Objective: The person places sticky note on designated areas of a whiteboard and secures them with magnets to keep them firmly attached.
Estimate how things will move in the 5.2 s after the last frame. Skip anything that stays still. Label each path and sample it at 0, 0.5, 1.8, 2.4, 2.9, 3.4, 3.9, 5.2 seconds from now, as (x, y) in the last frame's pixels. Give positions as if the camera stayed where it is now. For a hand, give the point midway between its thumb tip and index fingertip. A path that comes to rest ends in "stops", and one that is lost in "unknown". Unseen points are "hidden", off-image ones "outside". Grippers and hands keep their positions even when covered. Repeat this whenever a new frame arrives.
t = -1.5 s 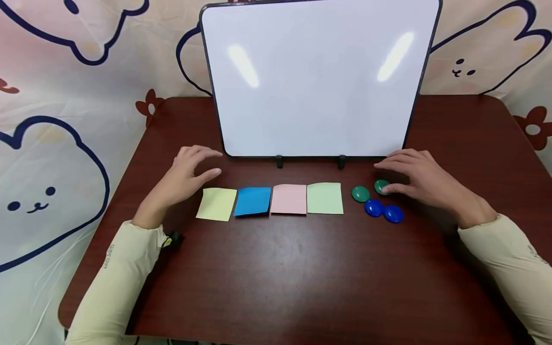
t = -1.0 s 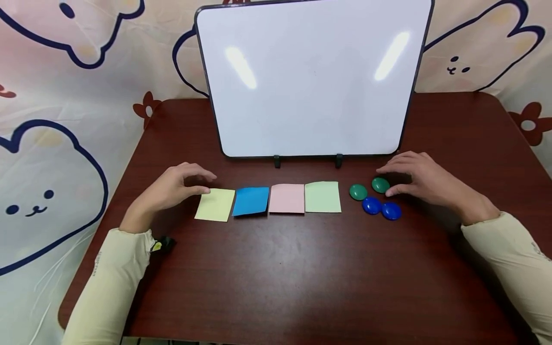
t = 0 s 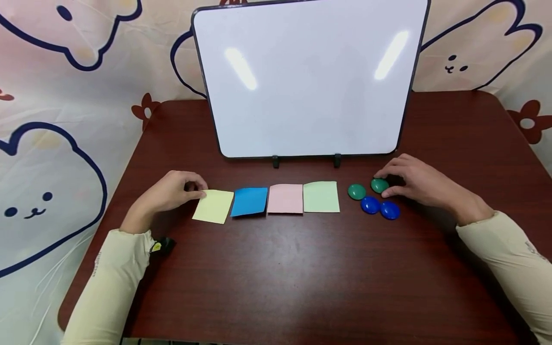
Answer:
yellow sticky note: (213, 206) (216, 198) (221, 166) (226, 159) (231, 152) (239, 144) (242, 134) (244, 131)
left hand: (199, 194) (201, 185) (199, 154) (205, 146) (208, 140) (216, 131) (217, 121) (223, 118)

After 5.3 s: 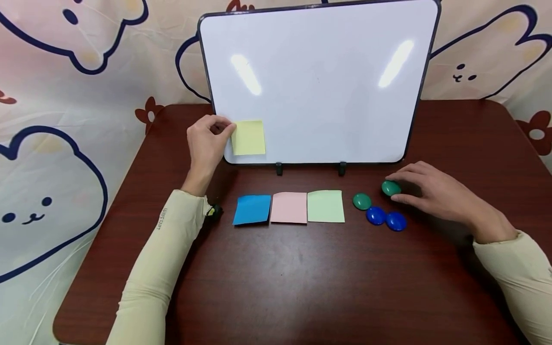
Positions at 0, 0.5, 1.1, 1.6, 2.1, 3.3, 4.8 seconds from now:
round green magnet: (392, 188) (391, 189) (390, 188) (383, 180) (380, 178) (368, 166) (355, 159)
right hand: (386, 191) (385, 191) (384, 190) (379, 184) (375, 182) (364, 171) (351, 163)

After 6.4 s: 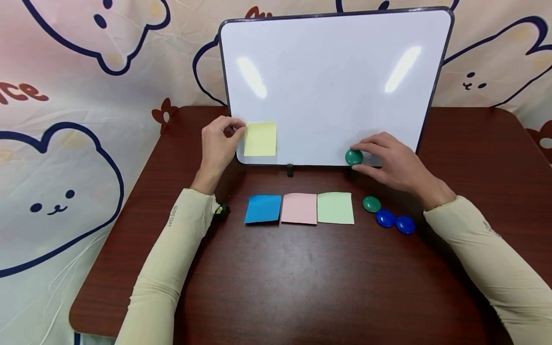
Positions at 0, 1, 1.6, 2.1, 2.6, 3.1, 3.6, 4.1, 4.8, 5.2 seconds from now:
round green magnet: (354, 157) (353, 170) (335, 185) (323, 182) (316, 176) (312, 169) (308, 164) (298, 161) (286, 156) (281, 151)
right hand: (349, 161) (347, 173) (328, 186) (317, 184) (310, 178) (306, 170) (301, 166) (292, 164) (280, 158) (275, 154)

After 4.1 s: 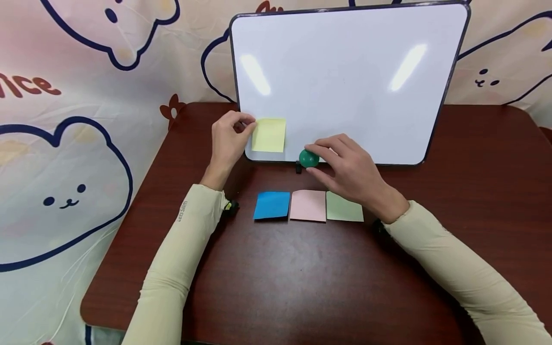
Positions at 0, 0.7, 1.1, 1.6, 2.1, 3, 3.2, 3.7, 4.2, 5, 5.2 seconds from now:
round green magnet: (309, 158) (297, 153) (292, 147) (283, 156) (279, 152) (273, 137) (274, 135) (271, 128) (270, 125) stops
right hand: (302, 160) (291, 154) (285, 151) (275, 157) (272, 154) (267, 139) (266, 135) (264, 129) (263, 125) (262, 126) (264, 130)

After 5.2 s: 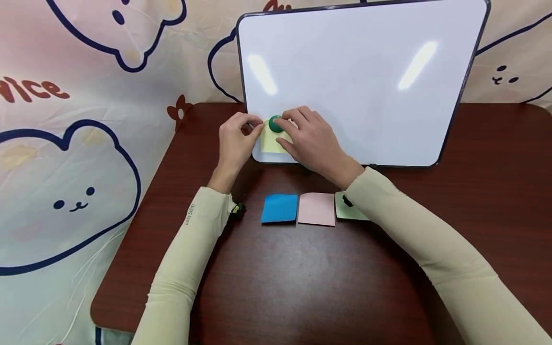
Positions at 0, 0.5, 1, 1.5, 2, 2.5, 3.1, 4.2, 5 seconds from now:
left hand: (257, 122) (257, 121) (257, 129) (265, 150) (270, 175) (271, 188) (265, 199) stops
right hand: (271, 131) (284, 163) (301, 187) (322, 196) (343, 201) (376, 194) (407, 208) (423, 226) (422, 226)

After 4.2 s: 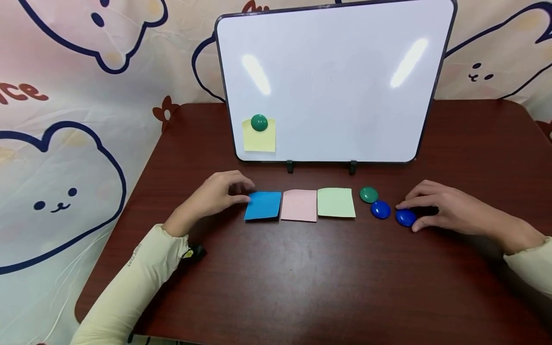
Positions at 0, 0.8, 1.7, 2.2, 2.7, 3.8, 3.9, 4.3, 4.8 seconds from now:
blue sticky note: (263, 205) (264, 208) (261, 204) (260, 197) (260, 191) (266, 186) (267, 185) (271, 185) (275, 182)
round blue magnet: (405, 218) (406, 218) (405, 207) (404, 205) (405, 201) (395, 192) (394, 192) (393, 190) (385, 187)
left hand: (247, 195) (247, 196) (245, 189) (243, 182) (242, 177) (249, 171) (249, 171) (252, 170) (256, 167)
right hand: (400, 220) (400, 220) (398, 211) (398, 208) (399, 205) (390, 197) (390, 196) (389, 193) (380, 190)

